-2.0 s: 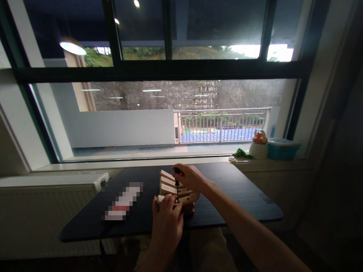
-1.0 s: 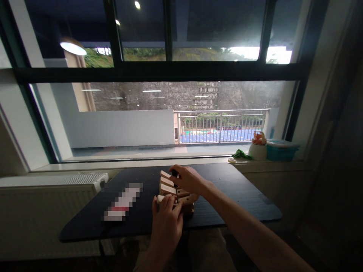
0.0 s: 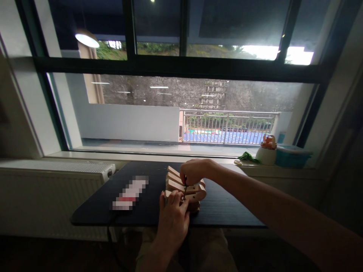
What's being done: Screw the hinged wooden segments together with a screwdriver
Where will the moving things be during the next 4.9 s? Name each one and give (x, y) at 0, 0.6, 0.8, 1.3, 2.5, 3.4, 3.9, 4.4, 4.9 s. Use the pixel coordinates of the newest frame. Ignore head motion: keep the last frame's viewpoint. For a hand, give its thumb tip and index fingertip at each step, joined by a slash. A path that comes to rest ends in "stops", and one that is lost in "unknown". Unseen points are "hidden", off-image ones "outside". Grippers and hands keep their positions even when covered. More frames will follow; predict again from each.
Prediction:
black-handled screwdriver: (185, 184) (191, 190) (187, 187) (186, 190) (186, 185) stops
right hand: (191, 184)/(185, 186) (196, 191)/(188, 193) (193, 189)/(186, 190) (190, 186)/(184, 185) (193, 182)/(183, 180) (189, 181)/(184, 179) (189, 181)/(183, 180) (188, 181)/(186, 179) (188, 179)/(187, 178)

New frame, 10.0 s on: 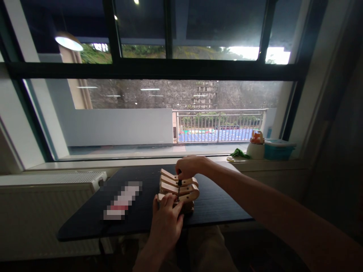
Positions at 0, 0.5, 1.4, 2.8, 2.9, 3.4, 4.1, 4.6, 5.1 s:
left hand: (180, 214)/(185, 202) (179, 213)/(185, 202) (180, 213)/(185, 202) (178, 201)/(171, 192) (178, 201)/(173, 194) stops
right hand: (181, 179)/(179, 175) (179, 176)/(179, 175) (180, 178)/(177, 177) (182, 182)/(178, 182) (182, 182)/(178, 183) (181, 187)/(179, 183) (184, 183)/(181, 181) (184, 179)/(181, 179) (185, 179)/(179, 180)

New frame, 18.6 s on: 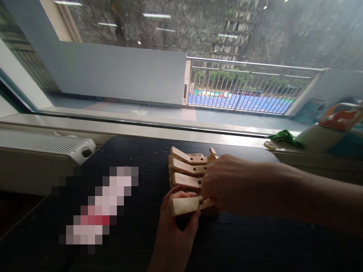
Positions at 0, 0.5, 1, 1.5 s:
black-handled screwdriver: (202, 199) (203, 199) (205, 199) (207, 185)
right hand: (215, 199)/(225, 204) (205, 199)/(210, 203) (212, 200)/(220, 204) (199, 178)/(208, 188)

